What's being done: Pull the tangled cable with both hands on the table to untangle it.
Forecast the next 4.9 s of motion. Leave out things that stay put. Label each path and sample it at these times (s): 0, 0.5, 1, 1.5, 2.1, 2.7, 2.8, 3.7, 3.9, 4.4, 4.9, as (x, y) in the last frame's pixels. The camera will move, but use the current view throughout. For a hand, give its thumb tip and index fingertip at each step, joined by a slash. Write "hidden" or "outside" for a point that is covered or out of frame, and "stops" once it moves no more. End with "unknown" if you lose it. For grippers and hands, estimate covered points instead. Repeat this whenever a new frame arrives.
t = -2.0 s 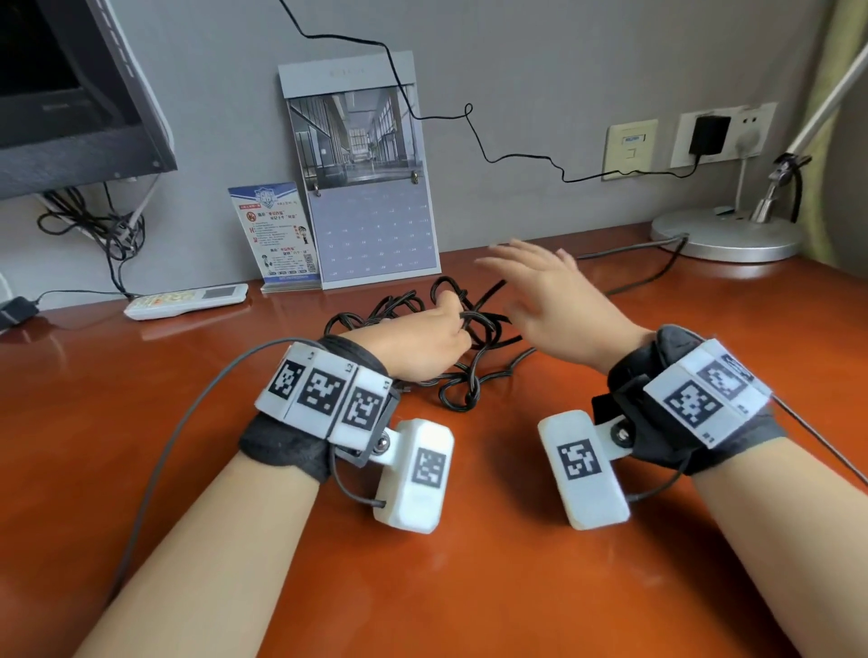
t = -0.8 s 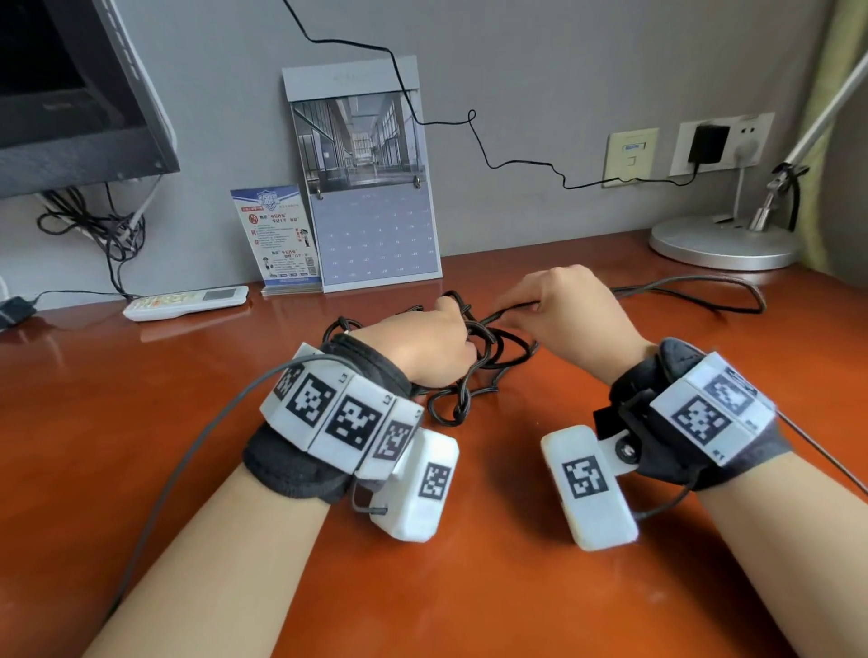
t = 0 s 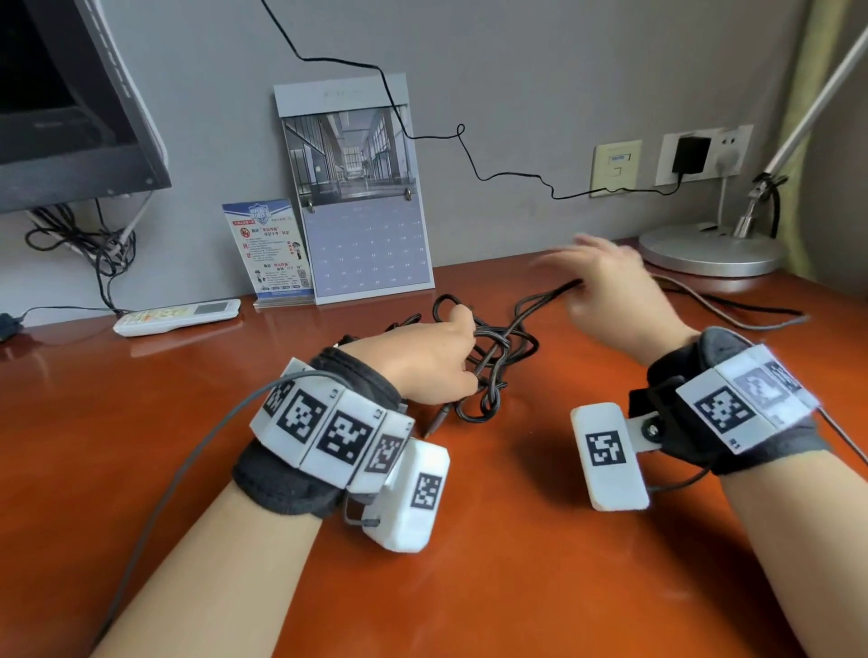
tangled black cable: (491, 353) (489, 361) (483, 369) (485, 361) (448, 314) (429, 300) (431, 304) (444, 308) (443, 341) (441, 340) (438, 313)
left hand: (469, 375)/(463, 343) (459, 382)/(471, 346) (456, 388)/(480, 354) (441, 392)/(468, 361) (418, 350)/(426, 314) (417, 320)/(405, 295) (419, 322)/(408, 295) (456, 317)/(429, 317) (454, 313)/(423, 333) (448, 319)/(412, 311) (463, 332)/(433, 317)
right hand: (577, 294)/(534, 269) (501, 324)/(494, 339) (496, 317)/(488, 336) (637, 289)/(635, 267) (502, 371)/(472, 314) (481, 309)/(487, 318) (472, 312)/(480, 328) (451, 333)/(469, 339) (451, 348)/(465, 352) (456, 338)/(466, 343) (459, 333)/(467, 346)

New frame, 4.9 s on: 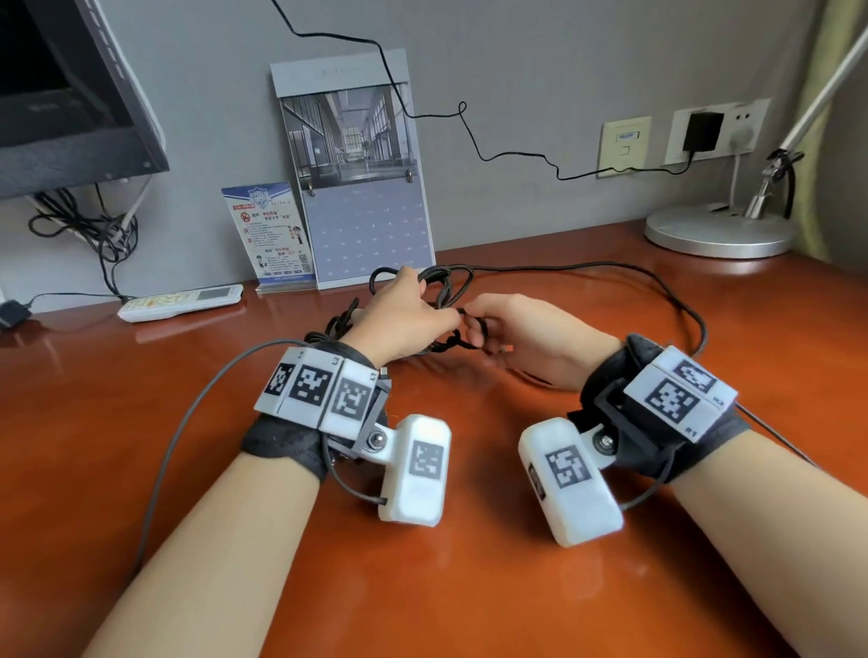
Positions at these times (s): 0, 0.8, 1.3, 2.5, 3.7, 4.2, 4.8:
tangled black cable: (437, 296) (426, 289) (389, 289) (306, 291) (296, 300) (311, 302) (307, 302)
left hand: (463, 315)/(432, 300) (448, 311)/(413, 293) (408, 312)/(382, 296) (312, 314)/(287, 301) (314, 320)/(288, 320) (325, 326)/(297, 315) (325, 322)/(293, 308)
right hand: (458, 316)/(466, 329) (482, 267)/(508, 292) (488, 331)/(506, 348) (577, 314)/(577, 301) (572, 346)/(550, 358) (433, 410)/(414, 398) (473, 407)/(451, 411)

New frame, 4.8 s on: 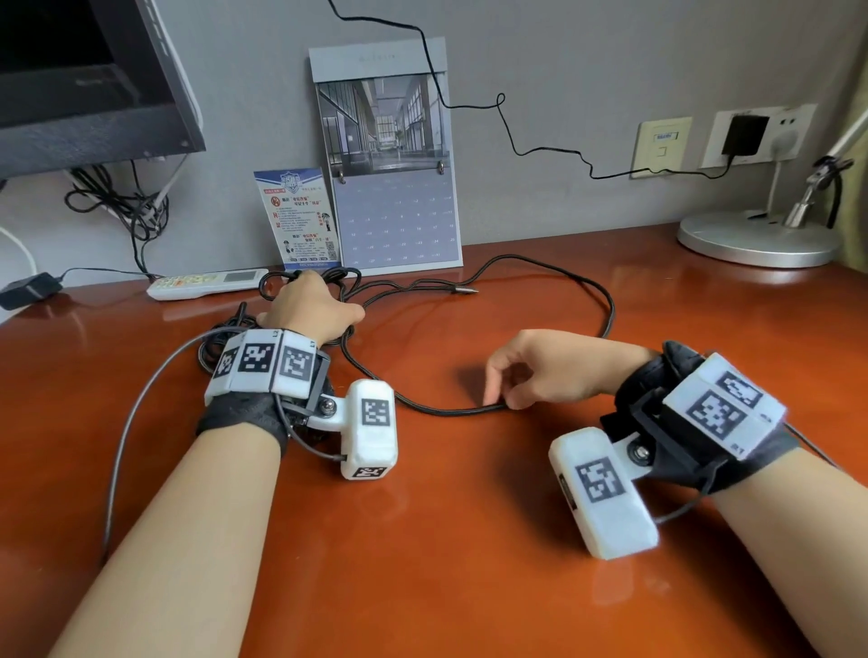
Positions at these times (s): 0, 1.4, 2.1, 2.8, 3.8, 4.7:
tangled black cable: (339, 288) (342, 289) (411, 309) (470, 324) (496, 341) (490, 335)
left hand: (353, 310)/(322, 294) (355, 314)/(328, 300) (426, 314)/(404, 307) (460, 299)/(478, 282) (496, 322)/(499, 331) (508, 278)/(513, 276)
right hand: (502, 403)/(481, 406) (505, 370)/(465, 372) (555, 312)/(525, 299) (515, 308)/(497, 297) (500, 300)/(536, 327) (546, 280)/(548, 295)

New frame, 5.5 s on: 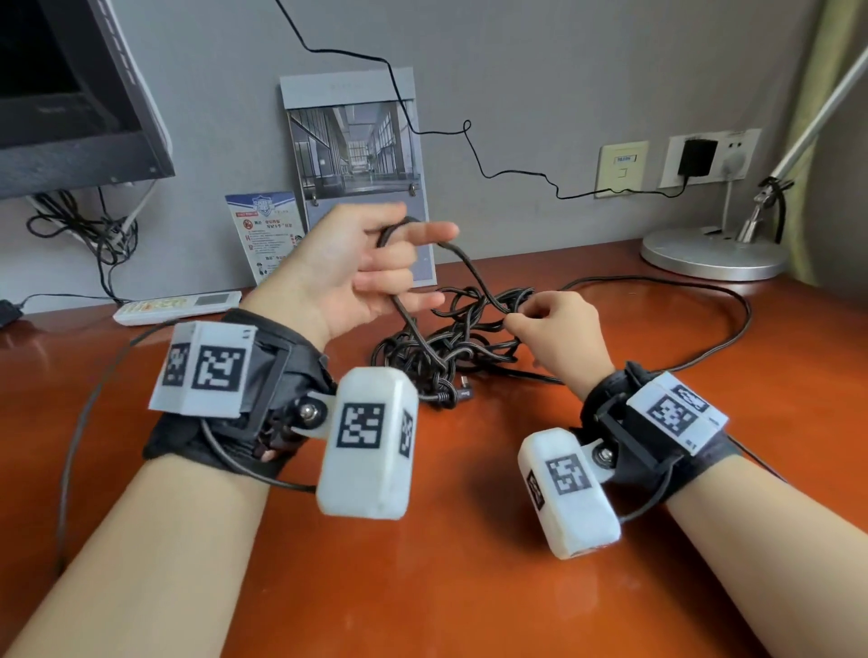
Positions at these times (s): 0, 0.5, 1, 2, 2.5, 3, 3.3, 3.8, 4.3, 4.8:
tangled black cable: (461, 339) (467, 337) (470, 336) (490, 320) (496, 321) (487, 318) (474, 316) (472, 310) (450, 314) (460, 318)
left hand: (415, 207)/(470, 236) (343, 153)/(331, 207) (273, 118)/(292, 146) (181, 80)/(199, 119) (143, 186)/(133, 147) (61, 209)/(27, 173) (315, 245)/(298, 204) (443, 329)/(464, 309) (381, 235)/(409, 229) (355, 203)/(349, 225)
right hand: (507, 312)/(511, 324) (519, 311)/(525, 325) (523, 314)/(528, 326) (542, 314)/(548, 324) (545, 312)/(552, 325) (542, 303)/(544, 314) (524, 295)/(536, 311) (490, 306)/(502, 313) (501, 299)/(508, 305) (519, 302)/(524, 309)

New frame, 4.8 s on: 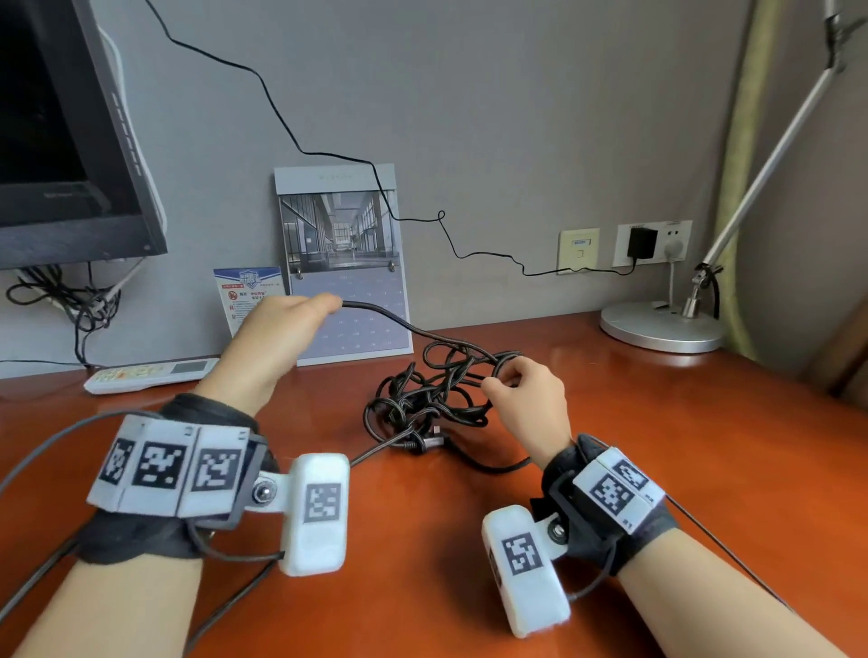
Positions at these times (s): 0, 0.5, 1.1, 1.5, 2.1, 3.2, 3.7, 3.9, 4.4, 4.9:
tangled black cable: (434, 393) (441, 404) (445, 410) (452, 401) (448, 387) (446, 389) (445, 391) (439, 376) (428, 399) (416, 390)
left hand: (339, 291)/(333, 310) (345, 278)/(332, 296) (300, 285)/(318, 229) (164, 323)/(168, 297) (211, 356)/(187, 353) (310, 308)/(322, 318) (373, 426)/(381, 431) (354, 348)/(380, 360) (343, 292)/(367, 287) (413, 320)/(446, 304)
right hand: (489, 376)/(494, 383) (492, 376)/(503, 389) (489, 386)/(503, 402) (511, 381)/(511, 391) (503, 375)/(511, 381) (492, 375)/(503, 381) (502, 356)/(500, 363) (499, 353)/(504, 315) (480, 368)/(475, 308) (419, 385)/(444, 366)

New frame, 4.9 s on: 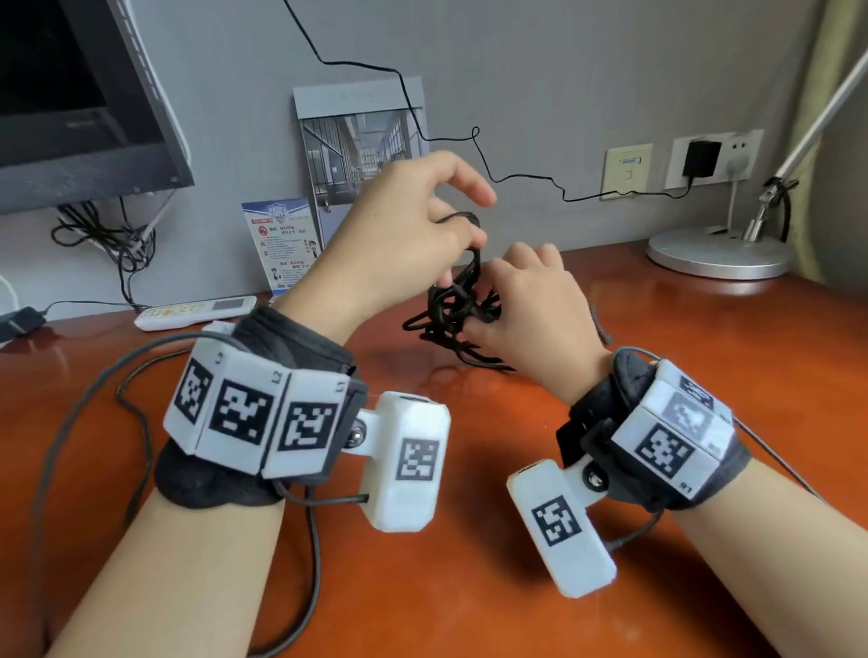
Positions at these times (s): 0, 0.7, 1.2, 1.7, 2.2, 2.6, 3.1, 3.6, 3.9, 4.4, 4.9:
tangled black cable: (458, 309) (502, 357) (505, 348) (501, 333) (501, 338) (499, 345) (487, 336) (479, 340) (464, 338) (458, 350) (452, 346)
left hand: (457, 229)/(494, 206) (382, 270)/(416, 284) (369, 293)/(383, 306) (424, 331)/(448, 346) (488, 297)/(480, 287) (498, 324)/(477, 328) (471, 317)/(463, 324) (465, 328)/(454, 339) (452, 325)/(437, 337) (440, 334)/(410, 341) (433, 331)/(404, 336)
right hand: (460, 308)/(485, 289) (498, 305)/(491, 305) (499, 324)/(515, 309) (529, 327)/(510, 295) (490, 292)/(509, 294) (486, 292)/(503, 298) (477, 280)/(494, 287) (495, 267)/(498, 295) (495, 272)/(512, 291) (498, 278)/(500, 292) (541, 312)/(528, 329)

